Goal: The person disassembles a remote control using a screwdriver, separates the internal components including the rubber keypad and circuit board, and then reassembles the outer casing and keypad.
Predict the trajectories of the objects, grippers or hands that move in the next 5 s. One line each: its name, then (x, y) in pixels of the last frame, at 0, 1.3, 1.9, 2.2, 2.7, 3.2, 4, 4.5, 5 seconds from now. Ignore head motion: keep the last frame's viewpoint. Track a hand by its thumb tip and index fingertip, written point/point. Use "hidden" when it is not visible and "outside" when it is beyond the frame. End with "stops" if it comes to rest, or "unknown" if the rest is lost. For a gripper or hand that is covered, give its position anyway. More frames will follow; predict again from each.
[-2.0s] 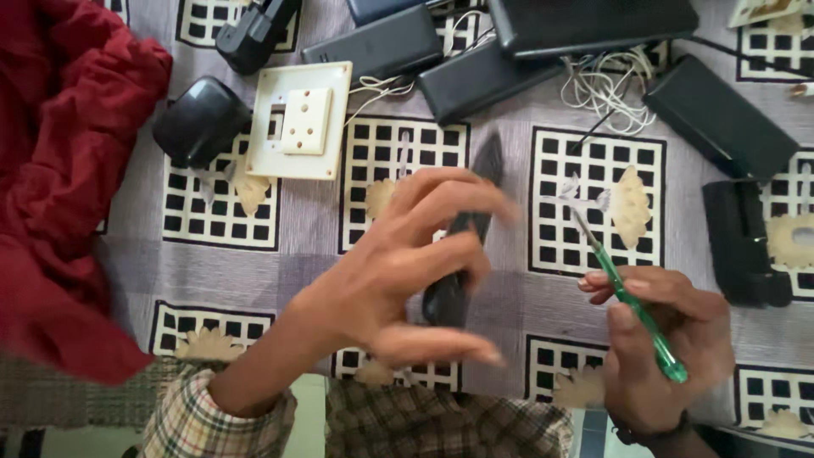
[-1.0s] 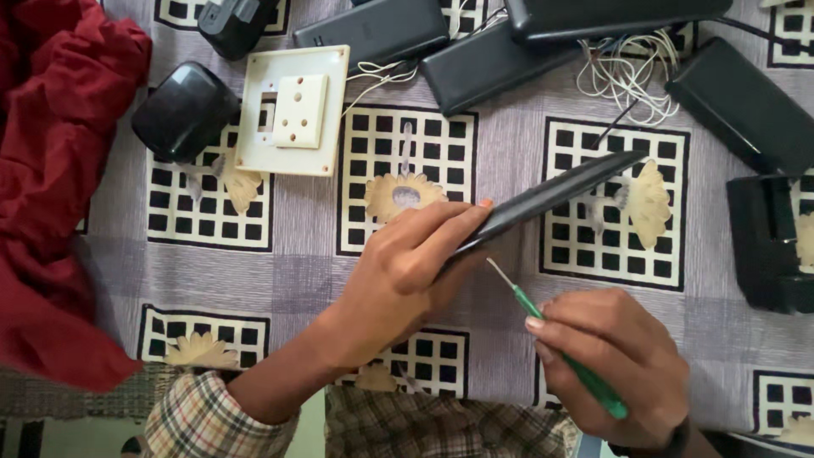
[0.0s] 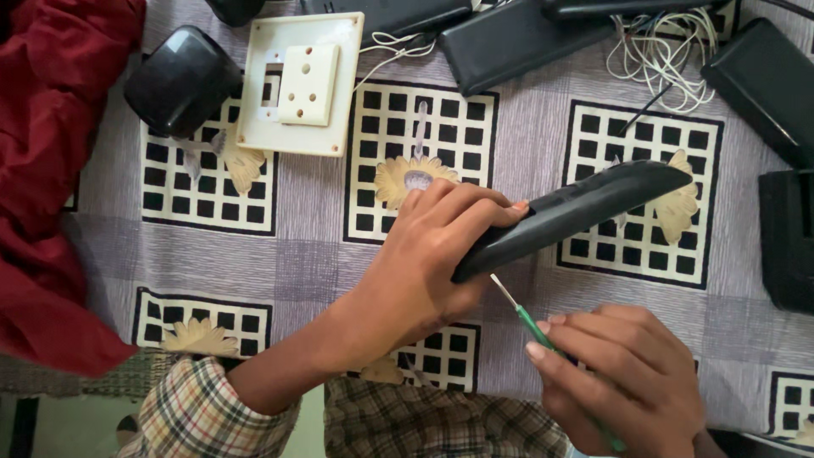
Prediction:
green-handled screwdriver: (557, 360) (555, 405) (549, 394) (544, 395) (542, 394) (559, 381) (651, 365) (658, 364) (648, 367)
black remote back casing with green circuit board: (563, 218) (576, 234) (569, 229) (581, 224) (588, 232) stops
left hand: (482, 276)/(519, 215) (487, 277)/(553, 255) (500, 282)/(553, 251) (502, 269)/(572, 245) (502, 281)/(574, 254) (501, 284)/(573, 255) (498, 302)/(561, 237) (497, 294)/(558, 235) (493, 295)/(566, 243)
right hand: (543, 363)/(536, 345) (548, 423)/(542, 415) (537, 421)/(532, 405) (531, 434)/(525, 398) (530, 423)/(524, 393) (562, 423)/(547, 385) (635, 380)/(623, 342) (634, 379)/(627, 342) (631, 388)/(619, 351)

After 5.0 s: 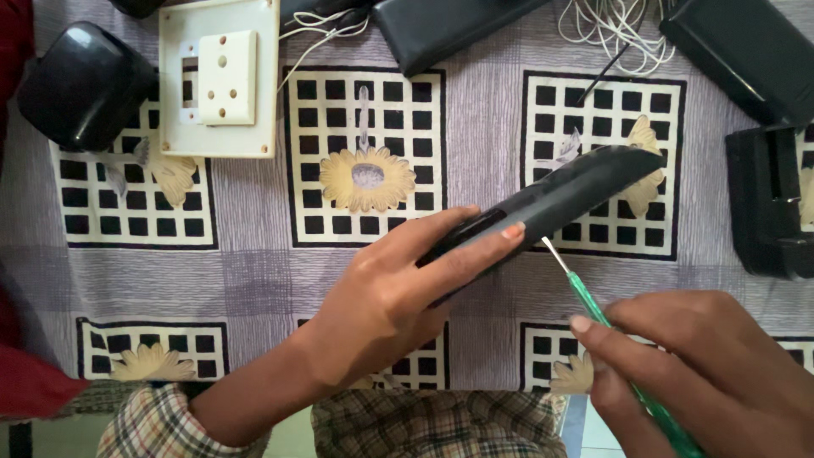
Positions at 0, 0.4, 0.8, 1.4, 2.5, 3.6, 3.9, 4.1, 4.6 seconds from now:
green-handled screwdriver: (616, 346) (685, 297) (647, 328) (607, 349) (575, 294) (646, 303) (628, 295) (626, 298) (634, 305)
black remote back casing with green circuit board: (541, 214) (534, 217) (538, 216) (537, 208) (527, 191) (496, 198) (503, 192) (506, 193) (510, 196)
left hand: (456, 286)/(518, 230) (448, 297)/(511, 245) (445, 301)/(515, 249) (449, 296)/(518, 254) (492, 308)/(499, 212) (430, 237)/(440, 184) (429, 239)/(452, 199) (432, 244)/(455, 205) (435, 254)/(461, 213)
right hand: (600, 368)/(585, 334) (646, 314)/(636, 281) (630, 326)/(623, 302) (595, 359)/(584, 326) (556, 302)/(556, 270) (627, 299)/(628, 278) (606, 300)/(610, 277) (606, 300)/(605, 272) (613, 310)/(613, 281)

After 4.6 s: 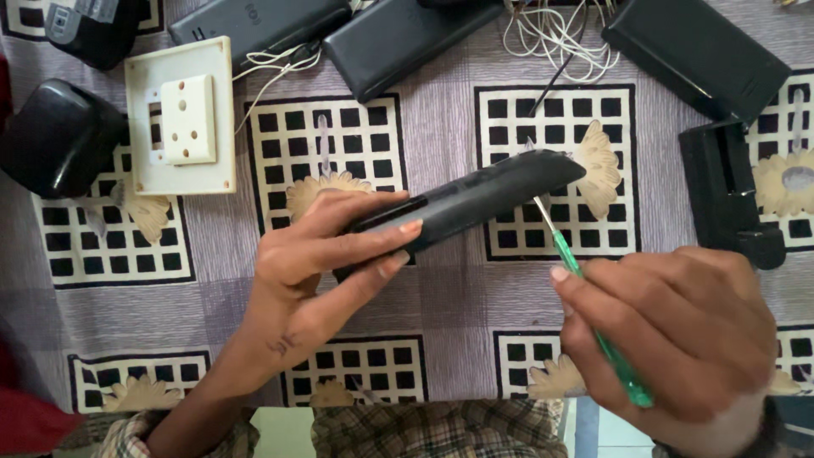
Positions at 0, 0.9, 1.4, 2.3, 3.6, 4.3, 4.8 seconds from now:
green-handled screwdriver: (591, 303) (573, 256) (658, 224) (703, 296) (630, 441) (746, 278) (746, 335)
black remote back casing with green circuit board: (460, 206) (457, 201) (447, 248) (426, 260) (433, 342) (502, 164) (500, 168)
black remote front casing with button holes: hidden (465, 216) (449, 260) (426, 276) hidden hidden hidden
left hand: (396, 266)/(413, 226) (395, 258)/(413, 213) (361, 283)/(397, 233) (466, 264)/(476, 221) (470, 352)/(473, 297) (551, 189)/(541, 134) (543, 188)/(537, 137)
right hand: (574, 309)/(569, 281) (563, 270)/(544, 248) (609, 230)/(623, 216) (726, 311)/(651, 271) (619, 454)/(642, 441) outside/(732, 245) outside/(729, 304)

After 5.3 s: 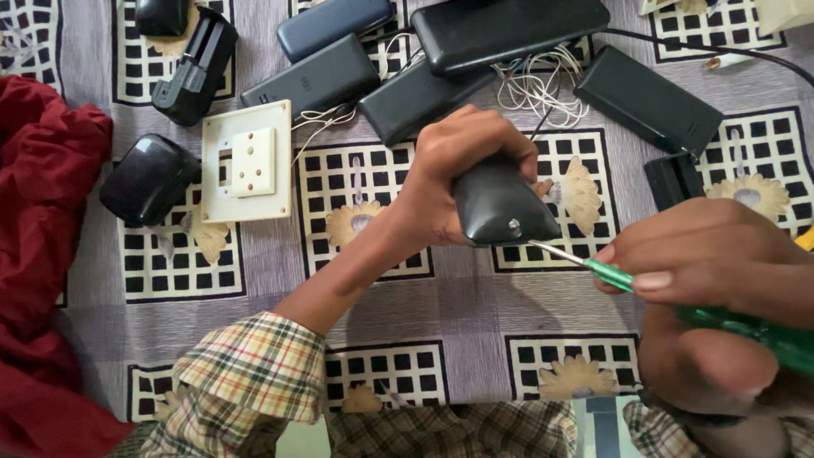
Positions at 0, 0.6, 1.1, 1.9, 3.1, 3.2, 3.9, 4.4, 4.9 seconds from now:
green-handled screwdriver: (674, 302) (688, 301) (690, 257) (668, 232) (673, 298) (676, 307) (671, 267) (675, 314) (737, 218)
black remote back casing with green circuit board: (497, 197) (511, 194) (523, 198) (446, 170) (477, 183) (464, 185) (463, 198) (472, 188) (509, 148)
black remote front casing with button holes: hidden hidden hidden (444, 183) (478, 202) (465, 205) (465, 228) (490, 198) (517, 165)
left hand: (535, 209)/(522, 175) (532, 211)/(527, 164) (526, 229)/(539, 156) (507, 191)/(489, 174) (513, 214)/(504, 172) (518, 206)/(511, 169) (512, 204)/(499, 176) (510, 189)/(487, 152) (539, 160)/(510, 116)
right hand: (736, 365)/(660, 279) (748, 286)/(677, 262) (807, 236)/(721, 210) (758, 218)/(668, 223) (655, 257)/(646, 235) (566, 213)/(585, 218) (752, 258)/(678, 228) (664, 270)/(664, 250) outside/(734, 197)

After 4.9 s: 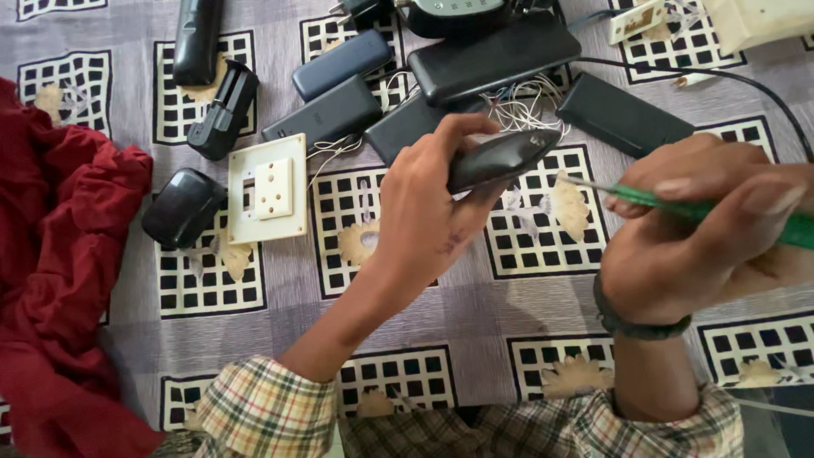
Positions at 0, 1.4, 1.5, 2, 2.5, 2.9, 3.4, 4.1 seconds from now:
green-handled screwdriver: (693, 209) (622, 165) (623, 163) (636, 268) (610, 273) (615, 279) (631, 277) (579, 286)
black remote back casing with green circuit board: (493, 162) (474, 166) (460, 170) (423, 236) (423, 236) (423, 236) (440, 225) (374, 206)
black remote front casing with button holes: (500, 176) (524, 109) (536, 115) (556, 230) (538, 226) (540, 230) (553, 236) (485, 259)
black rubber keypad with colored buttons: hidden (530, 121) (540, 125) (559, 233) (540, 232) (545, 236) (555, 239) (491, 260)
left hand: (519, 169)/(491, 132) (444, 126)/(477, 108) (432, 120)/(469, 110) (429, 251)/(441, 217) (474, 293)/(494, 255) (502, 304)/(529, 266) (451, 267)/(462, 217) (464, 294)/(461, 238)
right hand: (755, 194)/(692, 191) (572, 137)/(603, 162) (569, 138)/(604, 156) (584, 252)/(614, 269) (564, 268)/(597, 266) (568, 272)/(602, 272) (583, 269)/(614, 273) (526, 301)/(571, 282)

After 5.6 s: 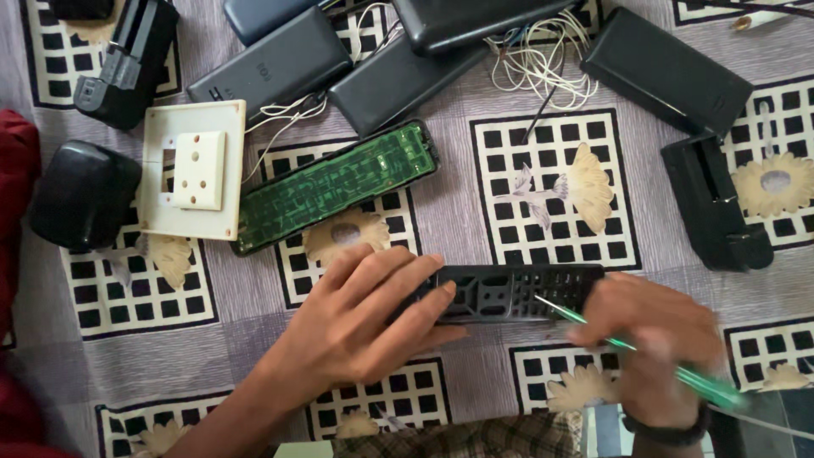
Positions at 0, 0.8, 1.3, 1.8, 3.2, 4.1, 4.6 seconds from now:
green-handled screwdriver: (636, 351) (691, 353) (663, 341) (692, 337) (720, 329) (699, 324) (613, 304)
black remote front casing with button holes: (490, 294) (488, 289) (497, 292) (494, 277) (372, 165) (433, 231) (433, 231)
black rubber keypad with colored buttons: (493, 296) (492, 293) (492, 293) (492, 293) (598, 318) (594, 324) (493, 298)
left hand: (457, 331)/(445, 287) (455, 330)/(443, 280) (457, 333)/(445, 286) (462, 328)/(443, 264) (330, 229)/(394, 197) (524, 409)/(510, 285) (439, 352)/(445, 285)
right hand: (659, 332)/(592, 345) (742, 321)/(657, 350) (672, 287)/(623, 330) (721, 331)/(653, 324) (669, 300)/(637, 275) (637, 301)/(676, 304) (558, 303)/(595, 283)

